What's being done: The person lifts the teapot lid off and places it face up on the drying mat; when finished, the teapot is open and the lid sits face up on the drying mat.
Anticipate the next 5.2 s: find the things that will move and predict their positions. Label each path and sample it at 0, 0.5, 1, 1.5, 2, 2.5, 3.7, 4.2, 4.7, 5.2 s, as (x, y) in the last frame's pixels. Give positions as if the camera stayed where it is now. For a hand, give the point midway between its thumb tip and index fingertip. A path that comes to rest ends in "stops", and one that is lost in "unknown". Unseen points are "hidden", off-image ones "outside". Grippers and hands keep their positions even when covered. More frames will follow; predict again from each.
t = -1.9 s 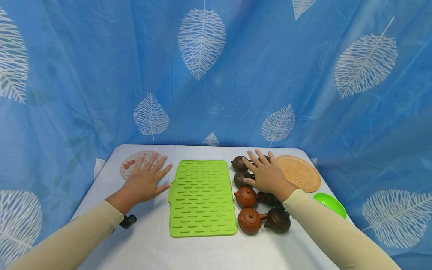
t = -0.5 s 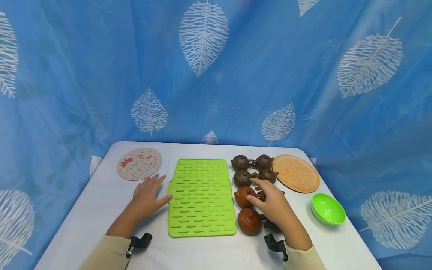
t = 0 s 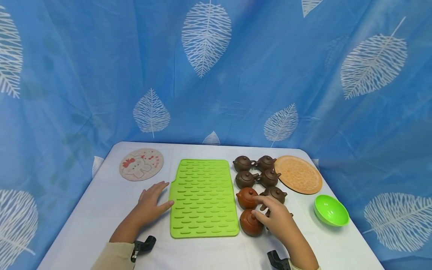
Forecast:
reddish-brown teapot lid: (252, 219) (252, 218) (252, 219) (252, 218) (249, 210) (240, 208) (201, 210) (189, 217) (186, 220) (187, 221)
left hand: (171, 192) (173, 199) (175, 204) stops
right hand: (254, 207) (252, 217) (252, 220) (253, 217) (252, 212) (242, 210) (202, 210) (190, 217) (188, 221) (190, 221)

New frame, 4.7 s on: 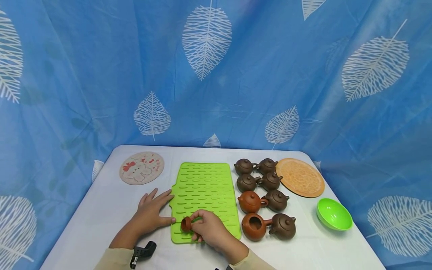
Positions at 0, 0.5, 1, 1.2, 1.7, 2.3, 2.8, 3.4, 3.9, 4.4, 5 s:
right hand: (189, 225) (191, 226) (194, 226) (196, 225) (203, 219) (224, 207) (248, 204) (273, 209) (286, 219) (286, 224) (288, 225)

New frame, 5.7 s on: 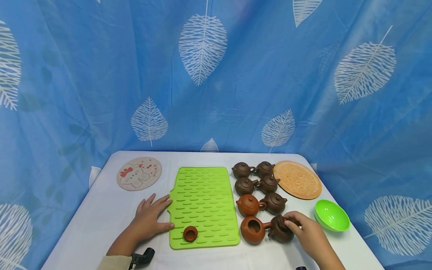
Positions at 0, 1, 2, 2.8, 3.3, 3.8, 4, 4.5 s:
dark brown teapot lid: (283, 222) (264, 213) (224, 215) (214, 224) stops
right hand: (286, 222) (264, 213) (224, 216) (217, 227) (219, 229) (227, 223) (233, 215) (247, 197)

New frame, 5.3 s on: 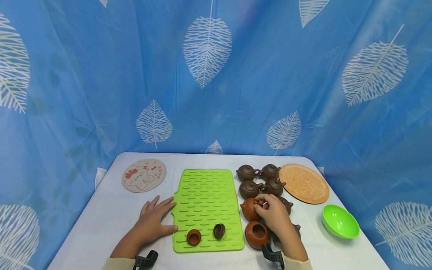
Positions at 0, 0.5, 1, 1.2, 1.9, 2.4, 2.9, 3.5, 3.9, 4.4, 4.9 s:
orange-brown teapot lid: (254, 205) (254, 205) (254, 197) (257, 195) (264, 193) (259, 190) (244, 190) (222, 194) (210, 197) (194, 204) (191, 211)
right hand: (256, 204) (257, 205) (260, 199) (262, 199) (268, 196) (259, 189) (245, 190) (224, 195) (211, 199) (198, 206) (193, 213)

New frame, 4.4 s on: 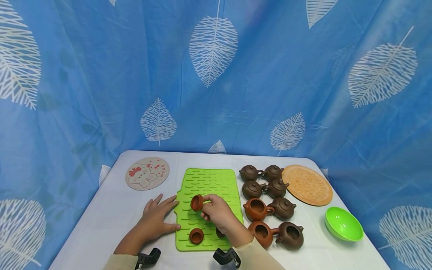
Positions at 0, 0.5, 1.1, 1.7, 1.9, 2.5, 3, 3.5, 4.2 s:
orange-brown teapot lid: (197, 202) (193, 210) (197, 209) (196, 214) stops
right hand: (201, 204) (196, 212) (200, 213) (201, 215) (203, 212) (215, 200) (240, 194) (262, 194) (285, 201)

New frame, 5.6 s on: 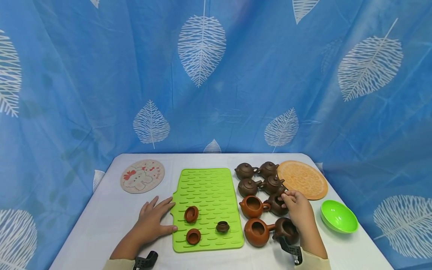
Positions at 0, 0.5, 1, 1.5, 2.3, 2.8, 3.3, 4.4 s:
dark brown teapot lid: (282, 194) (286, 193) (287, 188) (267, 187) (238, 187) (225, 189) (217, 200) (214, 210)
right hand: (285, 196) (287, 196) (287, 190) (267, 187) (238, 188) (227, 191) (220, 202) (219, 212)

